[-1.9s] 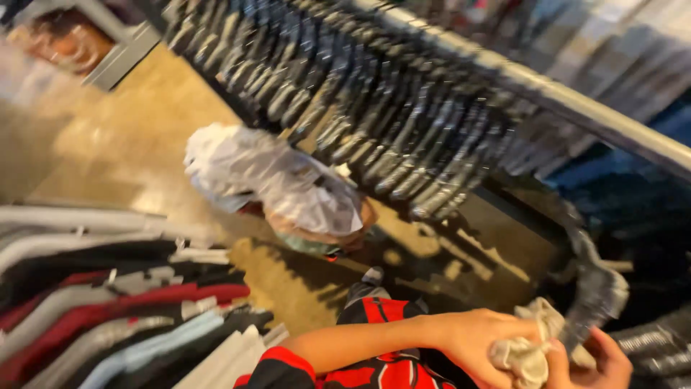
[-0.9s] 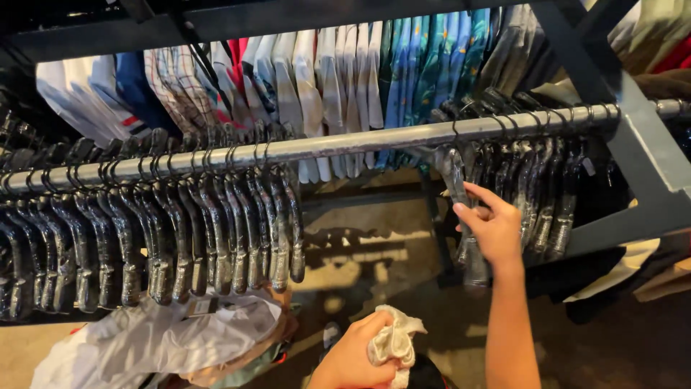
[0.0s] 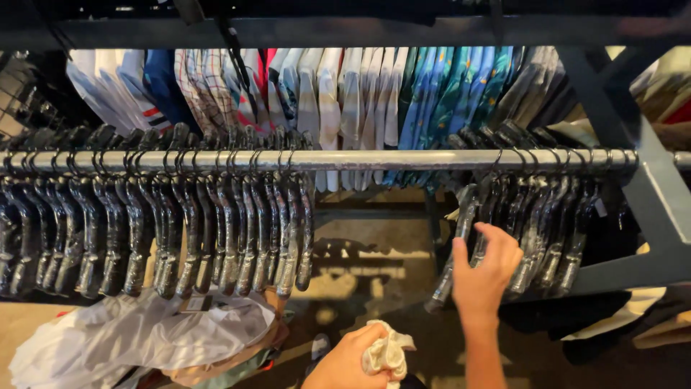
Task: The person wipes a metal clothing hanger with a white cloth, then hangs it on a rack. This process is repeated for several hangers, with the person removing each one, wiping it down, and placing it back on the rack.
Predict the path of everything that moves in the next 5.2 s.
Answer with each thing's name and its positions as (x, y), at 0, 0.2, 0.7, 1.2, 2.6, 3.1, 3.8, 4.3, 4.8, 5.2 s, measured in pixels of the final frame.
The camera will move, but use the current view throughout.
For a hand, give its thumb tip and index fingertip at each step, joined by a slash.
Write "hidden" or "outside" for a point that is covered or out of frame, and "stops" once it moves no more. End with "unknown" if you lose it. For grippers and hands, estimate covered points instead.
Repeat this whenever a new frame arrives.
white cloth: (387, 351) (382, 342) (351, 337) (325, 225) (420, 307) (413, 337) (373, 318) (351, 311) (352, 319) (338, 321)
plastic-wrapped black hanger: (304, 197) (304, 197) (336, 199) (393, 259) (449, 256) (490, 259) (425, 279) (482, 280) (476, 218) (469, 197)
left hand: (392, 375)/(391, 345) (385, 361)/(390, 332) (355, 348)/(355, 320) (355, 258)/(342, 240) (416, 317)/(421, 298) (423, 375)/(421, 332) (366, 320)/(375, 294) (347, 314)/(360, 293) (348, 326)/(367, 306) (336, 328)/(349, 303)
right hand: (455, 242)/(474, 226) (367, 260)/(374, 235) (343, 235)/(343, 226) (413, 321)/(395, 310) (431, 312)/(431, 305) (451, 309)/(437, 306) (422, 324)/(406, 327) (471, 331)/(477, 332) (479, 260)/(494, 273) (465, 235)/(480, 248)

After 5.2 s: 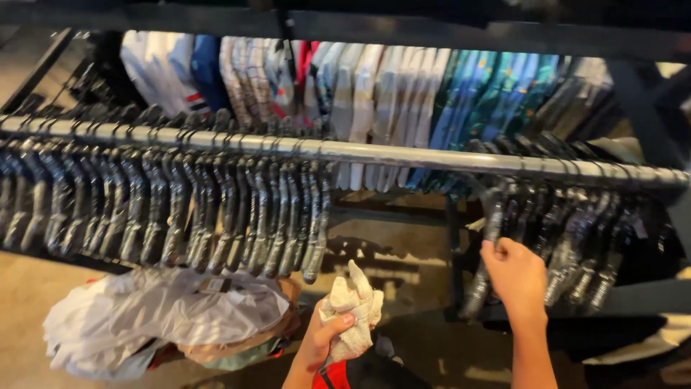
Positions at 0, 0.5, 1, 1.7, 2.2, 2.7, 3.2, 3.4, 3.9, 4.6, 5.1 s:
white cloth: (350, 313) (337, 321) (324, 306) (385, 223) (346, 217) (457, 332) (419, 263) (432, 266) (403, 365) (373, 346) (357, 336)
plastic-wrapped black hanger: (493, 205) (482, 197) (482, 197) (482, 197) (482, 197) (482, 197) (482, 197) (482, 197) (482, 197) hidden hidden
plastic-wrapped black hanger: (324, 188) (324, 188) (356, 193) (431, 287) (458, 299) (513, 284) (490, 289) (474, 274) (466, 273) (457, 197) (463, 194)
left hand: (348, 319)/(362, 297) (334, 329)/(347, 304) (322, 306)/(330, 284) (403, 244)/(390, 229) (350, 209)/(349, 201) (464, 349)/(464, 328) (409, 245)/(427, 243) (430, 279)/(443, 265) (409, 369)/(412, 357) (383, 341)/(381, 333) (365, 329)/(364, 320)
right hand: (483, 244)/(496, 259) (336, 226)/(354, 213) (378, 241)/(377, 233) (441, 355)/(430, 334) (456, 363)/(435, 343) (474, 343)/(473, 325) (470, 340)/(447, 314) (452, 325)/(442, 314) (463, 327)/(467, 321) (460, 243)/(466, 232) (353, 233)/(367, 216)

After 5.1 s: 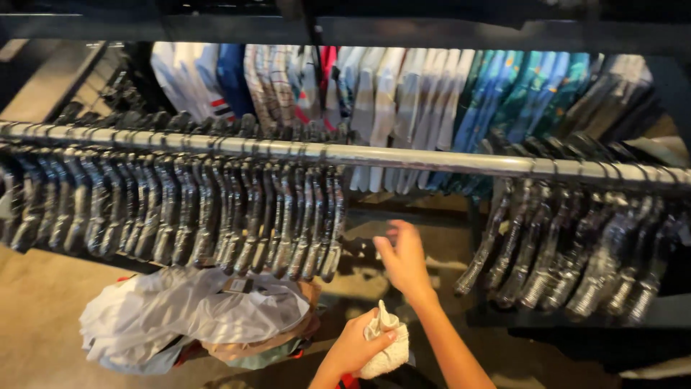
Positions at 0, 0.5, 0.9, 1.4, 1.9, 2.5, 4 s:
white cloth: (384, 344) (370, 345) (356, 282) (406, 243) (371, 224) (453, 319) (403, 362)
plastic-wrapped black hanger: (339, 191) (351, 195) (408, 211) (445, 278) (460, 282) (479, 262) (455, 260)
left hand: (394, 337)/(392, 328) (378, 337)/(377, 327) (363, 286)/(359, 268) (419, 264)/(406, 248) (385, 222)/(371, 215) (466, 374)/(464, 346) (415, 357)/(413, 345)
right hand: (381, 238)/(395, 221) (359, 218)/(362, 217) (423, 261)/(409, 258) (452, 332)/(430, 314) (481, 338)/(451, 325) (461, 316)/(446, 299) (448, 310)/(462, 301)

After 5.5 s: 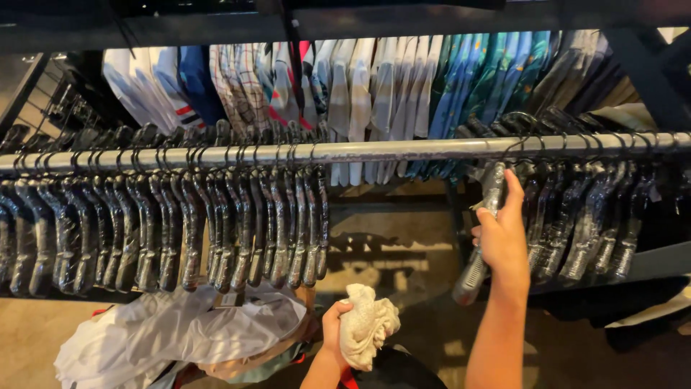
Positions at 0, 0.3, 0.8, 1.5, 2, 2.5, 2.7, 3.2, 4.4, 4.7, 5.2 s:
white cloth: (367, 324) (364, 323) (355, 312) (348, 326) (358, 239) (391, 224) (457, 316) (437, 316) (421, 357) (392, 342) (350, 335)
plastic-wrapped black hanger: (493, 189) (470, 194) (459, 172) (459, 172) (459, 172) (459, 172) (459, 172) (459, 172) (459, 172) hidden hidden
plastic-wrapped black hanger: (322, 191) (322, 191) (322, 191) (338, 194) (404, 239) (443, 259) (497, 257) (524, 234) (448, 248) (456, 196) (440, 186)
left hand: (349, 303)/(373, 296) (345, 302)/(370, 294) (341, 297)/(363, 294) (340, 306)/(333, 302) (371, 260)/(365, 244) (404, 251)/(404, 239) (450, 365)/(468, 347) (441, 300)/(438, 294) (438, 335)/(440, 322) (399, 322)/(392, 317) (360, 320)/(359, 309)
right hand: (479, 211)/(508, 171) (450, 222)/(482, 191) (412, 230)/(425, 202) (347, 230)/(342, 224) (420, 304)/(402, 299) (450, 334)/(435, 324) (491, 336)/(472, 309) (488, 309)/(500, 274) (450, 300)/(459, 280) (455, 247)/(464, 232) (457, 226)/(470, 217)

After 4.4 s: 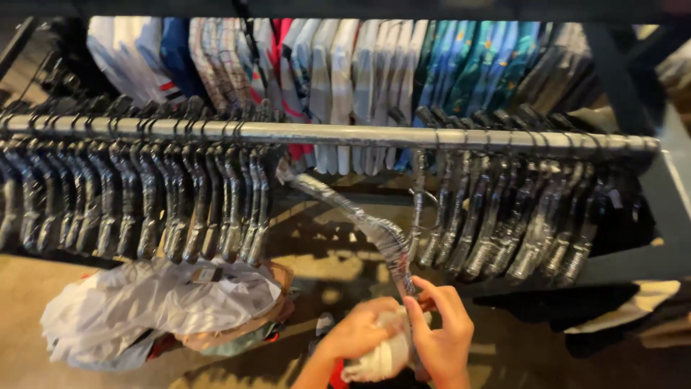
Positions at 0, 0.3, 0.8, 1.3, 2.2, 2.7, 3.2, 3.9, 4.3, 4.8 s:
white cloth: (381, 348) (355, 331) (316, 322) (327, 298) (288, 196) (329, 187) (356, 194) (363, 315) (346, 279) (326, 268)
plastic-wrapped black hanger: (389, 240) (408, 188) (399, 177) (374, 170) stops
plastic-wrapped black hanger: (262, 173) (262, 173) (262, 173) (262, 173) (333, 233) (395, 260) (370, 252) (395, 233) (363, 235) (384, 231)
left hand: (400, 329)/(405, 316) (364, 312)/(359, 307) (327, 307)/(328, 297) (323, 301)/(322, 280) (313, 222)/(297, 201) (352, 220)/(341, 197) (317, 200)/(341, 190) (366, 353)/(379, 331) (350, 286)/(344, 265) (326, 269)/(319, 255)
right hand: (409, 295)/(419, 275) (422, 242)/(432, 227) (428, 221)/(442, 213) (306, 203)/(324, 185) (383, 292)/(385, 271) (412, 326)/(405, 299) (388, 315)/(376, 300) (406, 282)/(397, 277) (387, 287)/(380, 281) (398, 290)/(392, 281)

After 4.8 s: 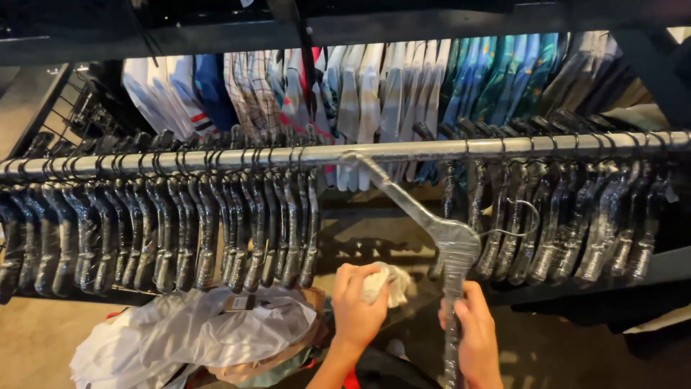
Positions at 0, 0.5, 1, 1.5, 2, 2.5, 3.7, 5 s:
white cloth: (387, 284) (371, 300) (368, 310) (366, 324) (355, 335) (376, 293) (415, 174) hidden
plastic-wrapped black hanger: (456, 242) (439, 254) (441, 193) (455, 183) (455, 183) (455, 183) hidden hidden
plastic-wrapped black hanger: (313, 192) (313, 192) (313, 192) (313, 192) (364, 194) (448, 213) (500, 271) hidden
left hand: (386, 286)/(378, 272) (370, 294)/(362, 285) (365, 300)/(358, 292) (331, 306)/(362, 296) (334, 322)/(350, 316) (367, 290)/(374, 266) (380, 195)/(408, 181) unknown
right hand: (459, 305)/(450, 295) (472, 337)/(479, 292) (449, 260)/(450, 225) (420, 288)/(427, 263) (394, 270)/(389, 273) (479, 335)/(461, 332) (493, 388)/outside unknown

